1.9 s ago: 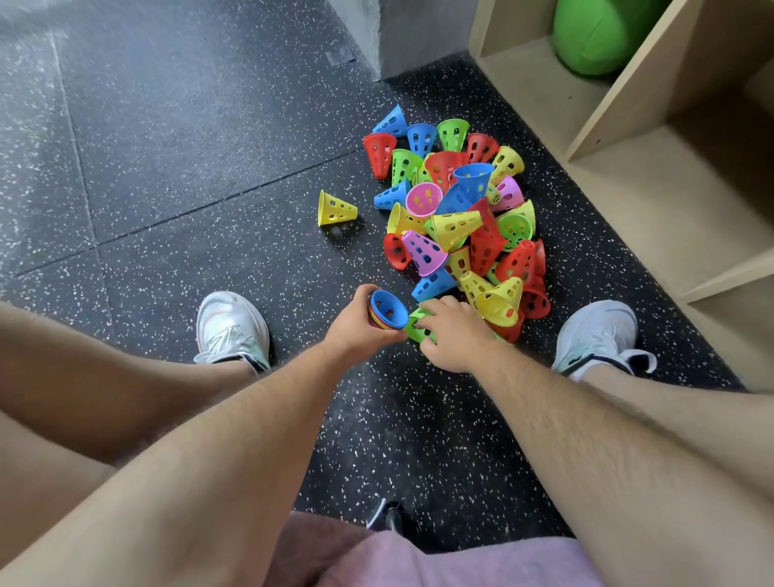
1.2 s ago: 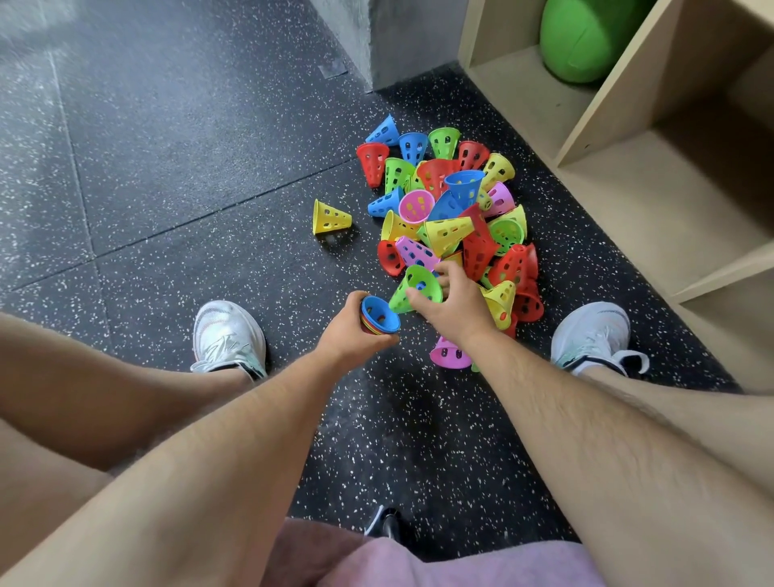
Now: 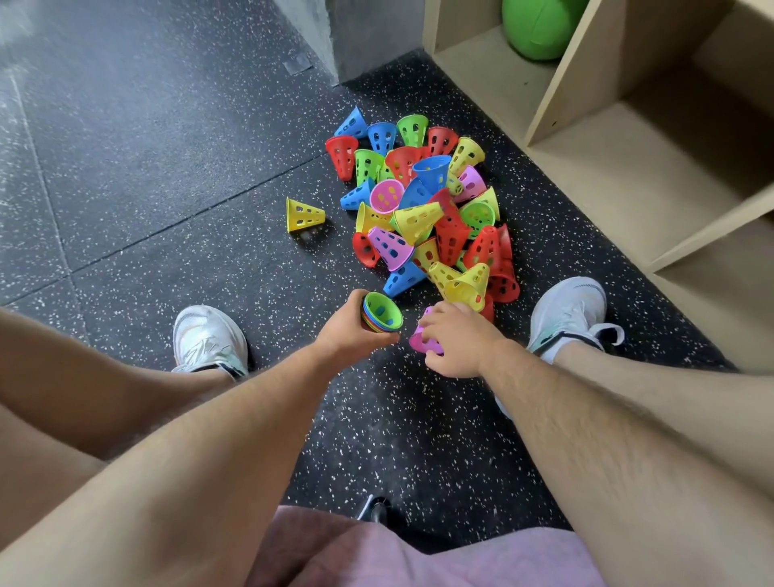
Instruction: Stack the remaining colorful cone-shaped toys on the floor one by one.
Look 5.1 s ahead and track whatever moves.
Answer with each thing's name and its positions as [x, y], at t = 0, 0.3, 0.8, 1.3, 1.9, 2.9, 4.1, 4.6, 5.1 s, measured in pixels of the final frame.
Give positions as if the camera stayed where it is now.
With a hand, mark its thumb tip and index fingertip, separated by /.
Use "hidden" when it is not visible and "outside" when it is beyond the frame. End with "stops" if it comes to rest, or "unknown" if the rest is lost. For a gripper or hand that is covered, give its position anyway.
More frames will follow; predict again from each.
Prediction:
stack of colorful cones: [379, 316] [374, 315] [388, 296] [410, 299] [410, 301] [416, 329] [387, 327] [404, 324] [398, 324]
pink cone: [426, 335] [418, 288] [396, 291] [416, 290] [416, 294] hidden hidden hidden hidden
yellow cone: [469, 286] [469, 286] [469, 286] [454, 281] [461, 264] [419, 323] [383, 319] hidden hidden
green cone: [456, 337] [456, 337] [456, 337] [456, 337] [456, 337] [465, 330] [405, 312] stops
yellow cone: [444, 277] [444, 277] [444, 277] [444, 277] [444, 277] [444, 277] [444, 277] [444, 277] [456, 288]
left hand: [398, 336]/[376, 303] [395, 335]/[371, 304] [411, 319]/[390, 287] [441, 314]/[412, 281] [437, 320]/[410, 281] [437, 353]/[419, 307] [409, 351]/[383, 318] [427, 346]/[400, 314] [420, 345]/[396, 311]
right hand: [426, 354]/[428, 347] [401, 307]/[427, 280] [383, 301]/[382, 287] [433, 299]/[444, 294] [439, 261]/[471, 258] [470, 321]/[481, 327] [423, 323]/[417, 308] [446, 315]/[443, 305] [439, 322]/[438, 307]

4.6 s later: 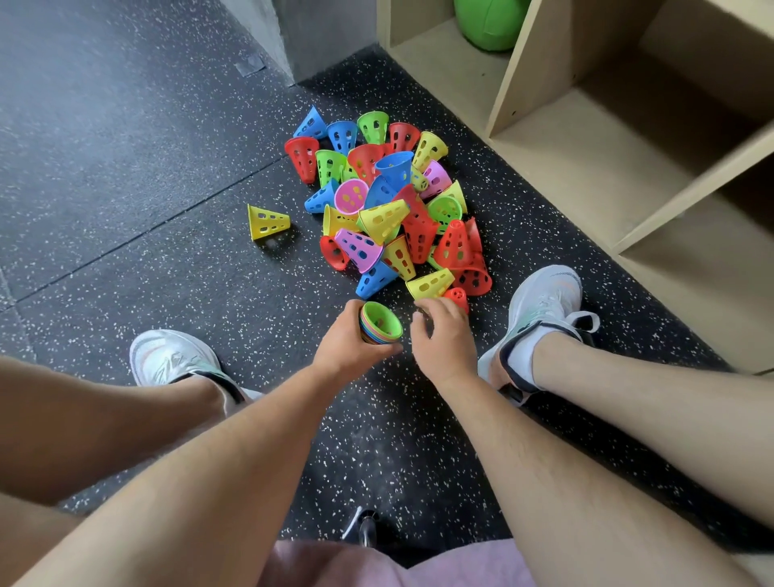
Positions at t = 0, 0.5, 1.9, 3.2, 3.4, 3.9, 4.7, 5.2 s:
stack of colorful cones: [379, 327] [372, 327] [388, 318] [383, 328] [380, 326] [379, 315] [424, 287] [444, 196]
yellow cone: [429, 284] [429, 281] [393, 313] [394, 320] [389, 320] [375, 308] hidden hidden
red cone: [456, 299] [456, 299] [447, 305] [433, 332] [423, 306] [392, 297] [430, 271] [450, 171]
red cone: [474, 278] [474, 278] [474, 278] [474, 278] [474, 278] [474, 278] [469, 268] [486, 132]
left hand: [403, 347]/[373, 316] [396, 346]/[369, 314] [413, 340]/[387, 305] [407, 350]/[382, 315] [404, 348]/[377, 313] [403, 334]/[377, 305] [449, 303]/[422, 277] [474, 207]/[442, 186]
right hand: [419, 314]/[416, 303] [414, 321]/[412, 305] [460, 291]/[461, 278] [423, 324]/[443, 319] [427, 297]/[433, 301] [411, 288]/[401, 284] [471, 279]/[477, 275] [488, 116]/[508, 124]

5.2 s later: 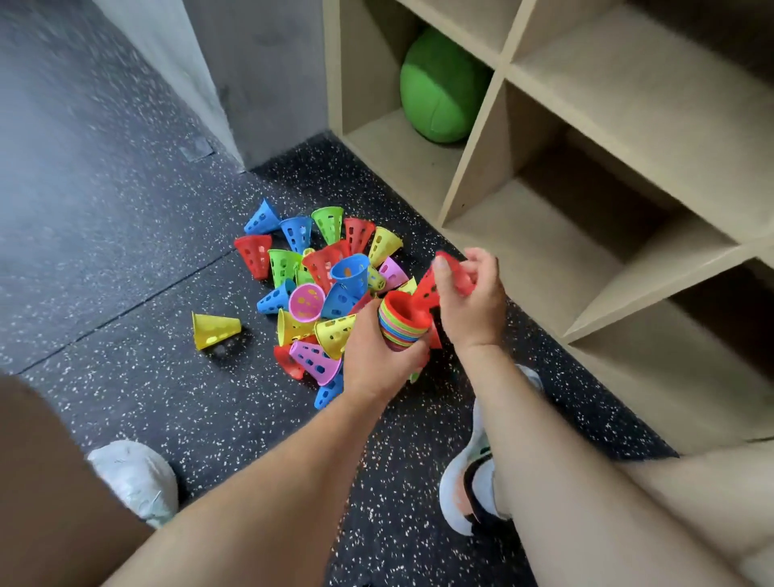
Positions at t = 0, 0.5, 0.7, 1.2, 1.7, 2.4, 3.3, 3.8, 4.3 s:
stack of colorful cones: [402, 324] [381, 270] [383, 263] [361, 253] [355, 301] [377, 367] [390, 361] [402, 386] [396, 397]
red cone: [440, 281] [380, 255] [382, 246] [365, 229] [359, 279] [381, 349] hidden hidden hidden
red cone: [409, 346] [409, 346] [409, 346] [409, 346] [409, 346] [411, 333] [391, 335] [398, 377] [392, 387]
left hand: [433, 336]/[399, 313] [410, 286]/[376, 259] [415, 275]/[380, 247] [391, 259]/[358, 234] [387, 293]/[345, 284] [405, 361]/[365, 351] [418, 350]/[376, 346] [432, 380]/[389, 377] [425, 391]/[384, 389]
right hand: [441, 260]/[460, 256] [366, 259]/[375, 246] [363, 252]/[380, 235] [370, 252]/[352, 231] [384, 278]/[370, 280] [425, 347]/[410, 318] [400, 337]/[390, 330] [432, 374]/[435, 369] [415, 361]/[399, 349]

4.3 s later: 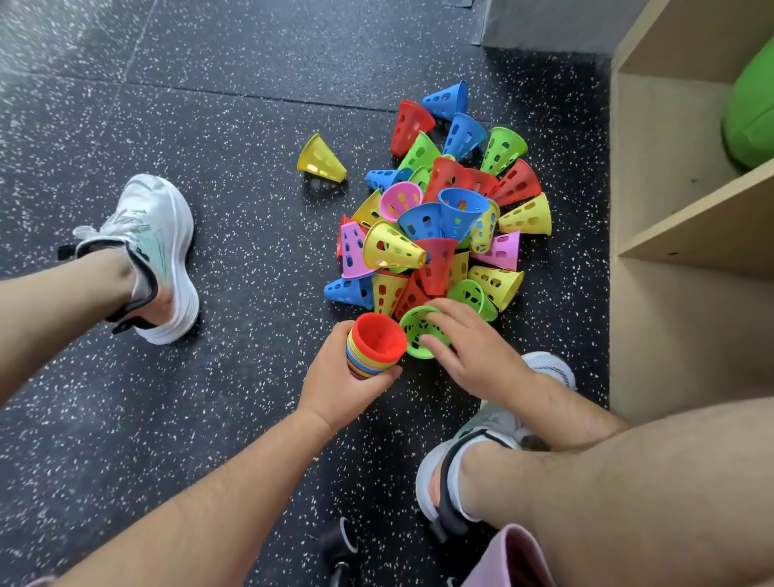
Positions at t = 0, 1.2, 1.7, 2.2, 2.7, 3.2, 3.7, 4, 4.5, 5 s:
stack of colorful cones: [374, 347] [401, 343] [397, 345] [395, 340] [409, 336] [416, 336] [408, 330] [407, 319] [374, 307] [333, 270]
green cone: [424, 332] [408, 331] [403, 333] [401, 328] hidden hidden hidden hidden hidden hidden
red cone: [469, 338] [469, 338] [451, 338] [452, 291] [417, 323] [422, 325] [415, 319] [404, 307] hidden hidden
green cone: [470, 299] [470, 299] [470, 299] [470, 299] [470, 299] [476, 299] [462, 257] [422, 288] [383, 290] [342, 257]
yellow cone: [392, 247] [392, 247] [392, 247] [392, 247] [392, 247] [392, 247] [392, 247] [392, 247] [388, 249] [376, 241]
left hand: [401, 370]/[372, 331] [428, 369]/[400, 324] [421, 372]/[393, 331] [420, 366]/[391, 324] [436, 360]/[410, 318] [441, 365]/[415, 319] [435, 357]/[406, 313] [437, 341]/[406, 301] [402, 330]/[373, 293] [364, 286]/[328, 257]
right hand: [424, 339]/[427, 317] [457, 335]/[458, 332] [462, 361]/[452, 351] [445, 306]/[467, 270] [428, 329]/[426, 293] [451, 343]/[477, 320] [489, 256]/[487, 253] [444, 290]/[434, 283] [404, 247]/[393, 236] [374, 227]/[377, 224]

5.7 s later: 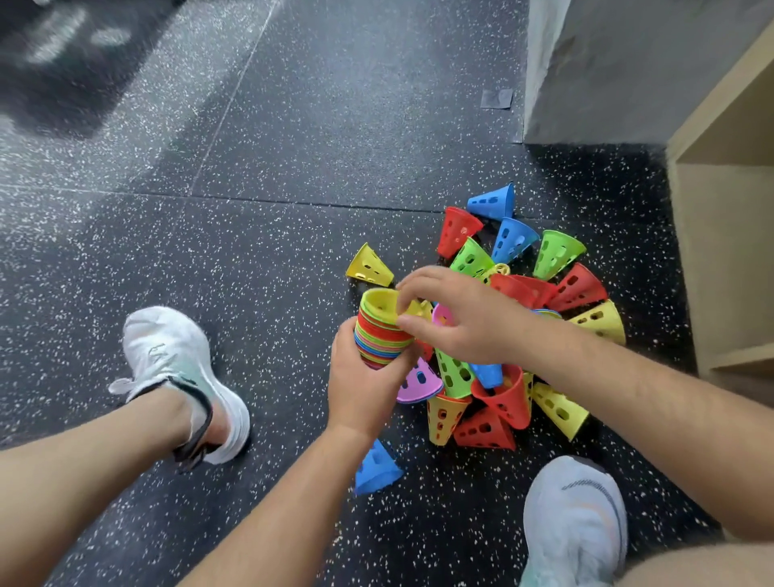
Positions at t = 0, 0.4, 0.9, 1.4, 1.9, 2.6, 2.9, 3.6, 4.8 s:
stack of colorful cones: [382, 332] [339, 346] [338, 345] [345, 351] [335, 380] [269, 477] [286, 456] [378, 387] [374, 412]
yellow cone: [386, 306] [343, 327] [342, 329] [347, 335] hidden hidden hidden hidden hidden
yellow cone: [369, 266] [365, 267] [374, 273] [368, 285] [340, 357] [279, 454] [298, 430] hidden hidden
blue cone: [376, 468] [376, 468] [376, 468] [376, 468] [376, 468] [287, 437] [268, 388] [378, 376] [375, 405]
pink cone with blue cone nested inside: [418, 381] [418, 381] [418, 381] [418, 381] [418, 381] [418, 381] [418, 381] [418, 381] [417, 361]
left hand: [420, 348]/[383, 325] [376, 361]/[340, 348] [372, 364]/[341, 350] [379, 366]/[344, 353] [377, 392]/[343, 380] [297, 491]/[265, 484] [317, 469]/[283, 459] [407, 409]/[374, 378] [407, 437]/[371, 409]
right hand: [399, 318]/[400, 310] [366, 284]/[352, 270] [384, 266]/[365, 254] [381, 278]/[376, 274] [352, 374]/[347, 364] [297, 425]/[280, 415] [300, 369]/[300, 365] [390, 414]/[389, 374] [426, 397]/[416, 369]

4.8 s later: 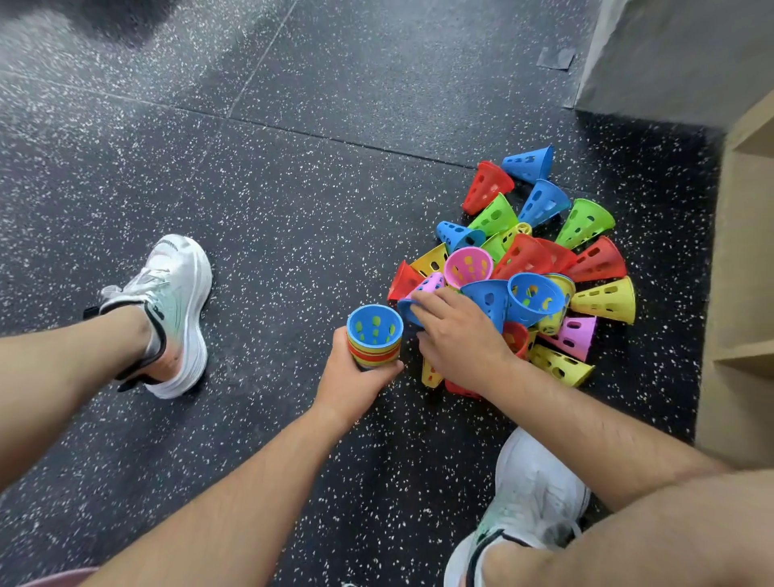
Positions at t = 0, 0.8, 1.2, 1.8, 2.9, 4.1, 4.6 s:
stack of colorful cones: [374, 340] [381, 345] [372, 343] [369, 340] [376, 331] [378, 329] [382, 327]
pink cone with blue cone nested inside: [422, 299] [404, 315] [373, 326] [370, 323] hidden hidden hidden
red cone: [404, 283] [404, 283] [404, 283] [403, 311] [377, 311] [376, 310] hidden
yellow cone: [431, 261] [431, 261] [431, 261] [431, 261] [431, 261] [390, 275] [384, 305]
right hand: [425, 334]/[420, 308] [400, 334]/[419, 290] [396, 334]/[396, 306] [418, 322]/[406, 322] [404, 311]/[393, 303] [417, 272]/[412, 268] [402, 286]/[398, 296]

